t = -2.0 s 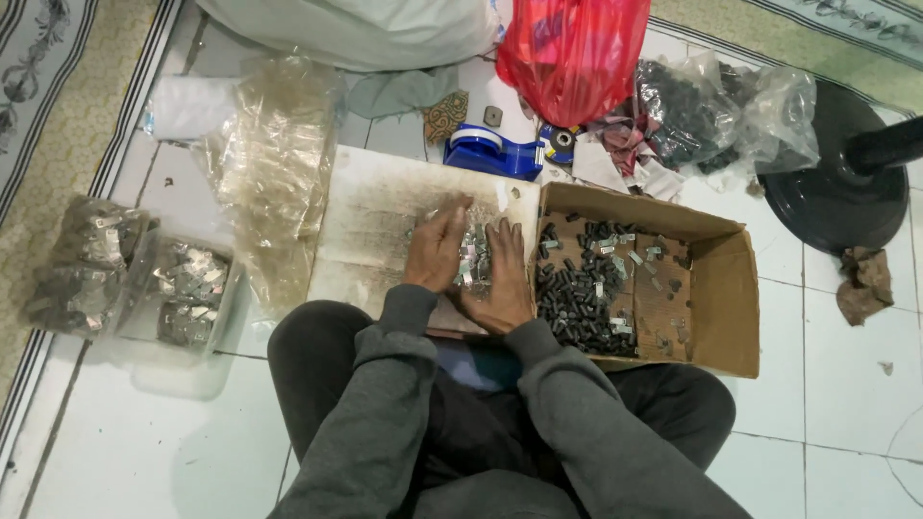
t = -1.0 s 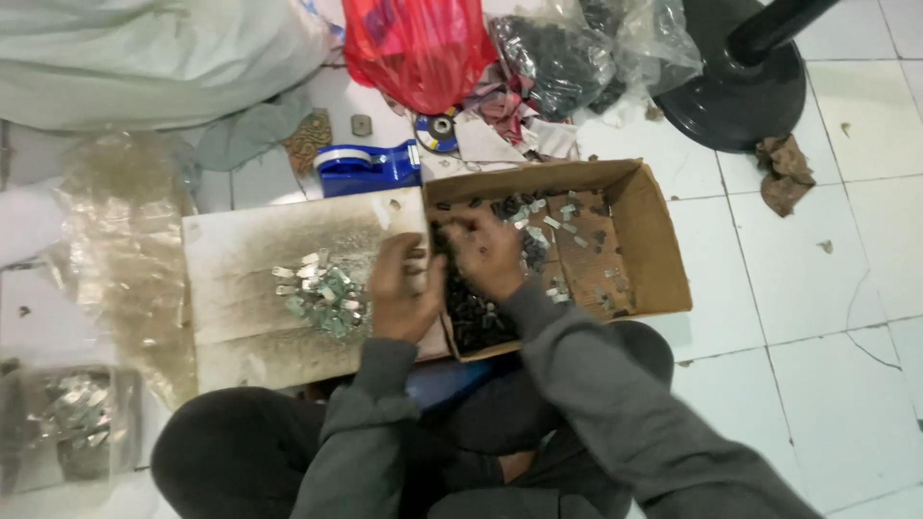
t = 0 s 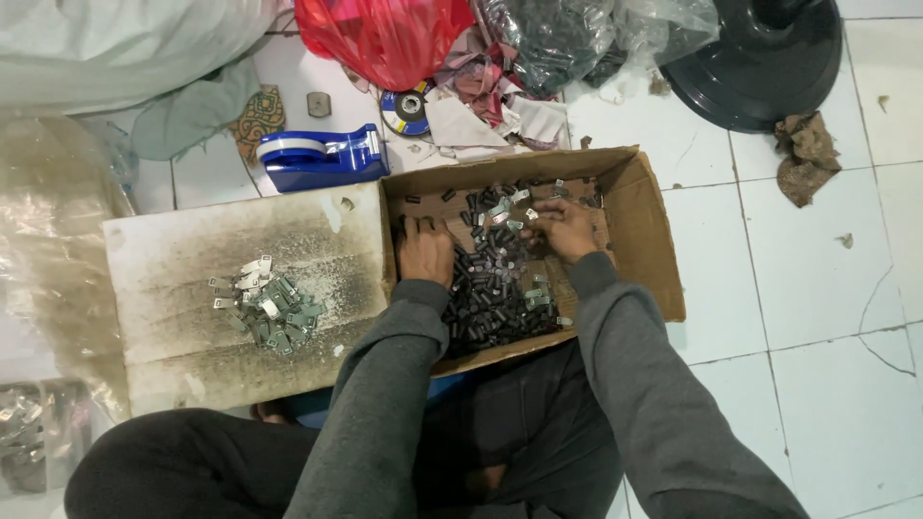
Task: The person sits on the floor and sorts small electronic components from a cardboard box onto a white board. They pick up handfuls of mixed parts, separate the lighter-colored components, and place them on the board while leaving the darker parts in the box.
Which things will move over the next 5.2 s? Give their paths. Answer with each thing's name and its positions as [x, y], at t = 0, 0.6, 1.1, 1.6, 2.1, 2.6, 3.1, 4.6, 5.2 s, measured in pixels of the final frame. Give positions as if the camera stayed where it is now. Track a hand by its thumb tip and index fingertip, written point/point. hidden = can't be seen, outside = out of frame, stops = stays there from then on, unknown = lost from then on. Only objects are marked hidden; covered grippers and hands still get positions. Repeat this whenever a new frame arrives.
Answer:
handful of silver metal tabs: hidden hidden [513, 216] [545, 229] [547, 226] [524, 228] [553, 222] [533, 225] [526, 220]
left hand: [443, 234]/[435, 238] [442, 245]/[437, 254] [444, 249]/[443, 237] [452, 264]/[452, 238] [440, 235]/[440, 220] [453, 228]/[451, 226] [467, 222]/[464, 203] [495, 276]/[494, 256] [485, 260]/[481, 267]
right hand: [530, 225]/[533, 209] [496, 218]/[520, 196] [497, 218]/[512, 200] [533, 211]/[533, 204] [534, 205]/[534, 208] [501, 224]/[508, 218] [534, 206]/[536, 196] [519, 230]/[524, 221] [513, 229]/[519, 217]

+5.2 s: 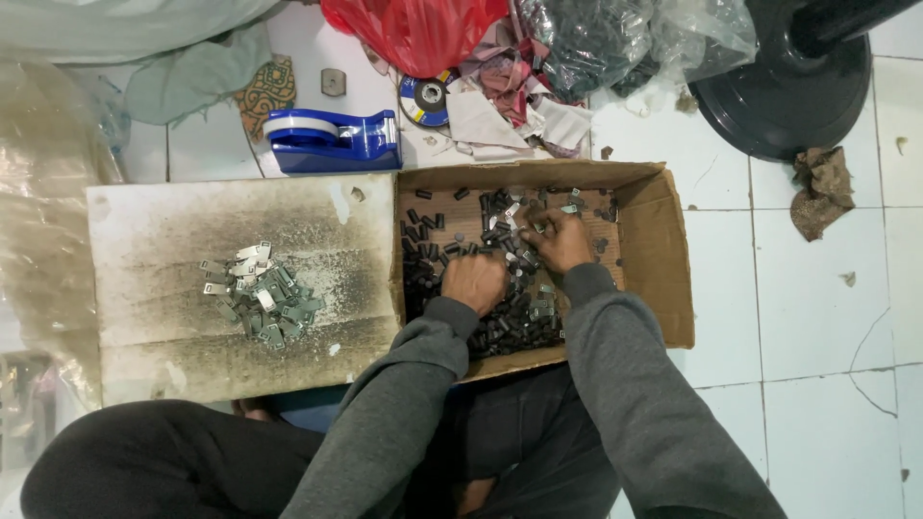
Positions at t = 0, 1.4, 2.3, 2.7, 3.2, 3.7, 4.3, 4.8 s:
handful of silver metal tabs: [537, 226] [351, 264] [312, 286] stops
small handful of silver metal tabs: hidden hidden hidden hidden [527, 291] [527, 279] [475, 263] [475, 272]
left hand: [496, 267]/[491, 273] [248, 287]/[284, 257] [487, 312]/[491, 303] [523, 306]/[521, 315] [535, 300]/[526, 285] [533, 273]/[527, 266] [493, 255]/[491, 263] [483, 257]/[479, 268]
right hand: [526, 236]/[534, 225] [363, 254]/[321, 246] [515, 268]/[518, 256] [547, 314]/[544, 293] [530, 296]/[535, 284] [533, 281]/[537, 266] [523, 340]/[523, 321] [526, 293]/[535, 276]

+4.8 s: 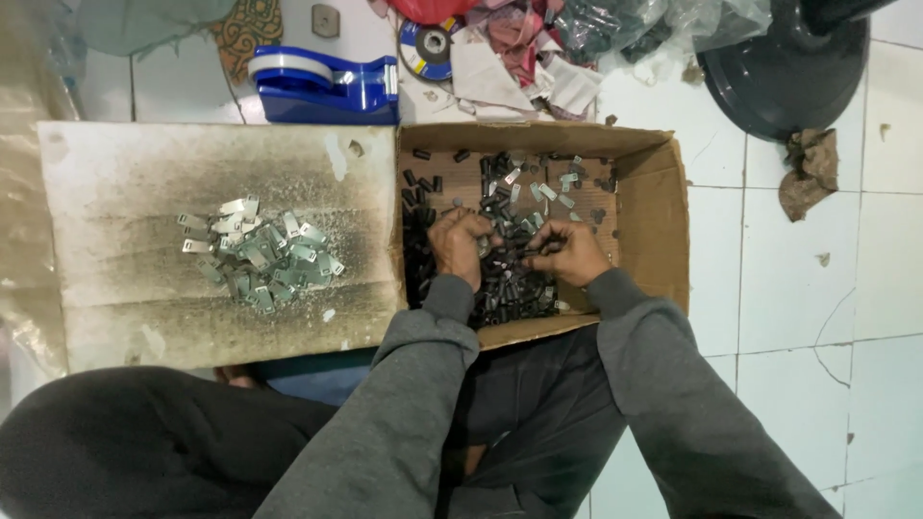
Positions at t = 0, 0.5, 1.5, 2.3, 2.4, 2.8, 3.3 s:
small handful of silver metal tabs: [477, 238] [509, 246] [467, 227] hidden hidden hidden hidden
left hand: [486, 222]/[481, 234] [509, 229]/[519, 230] [476, 212]/[471, 217] [493, 206]/[491, 190] [483, 202]/[487, 206] [483, 199]/[478, 208] [480, 188]/[476, 183]
right hand: [524, 262]/[534, 245] [518, 256]/[517, 244] [485, 188]/[513, 166] [530, 230]/[528, 222] [526, 233]/[529, 218] [530, 183]/[527, 178] [508, 201]/[507, 191]

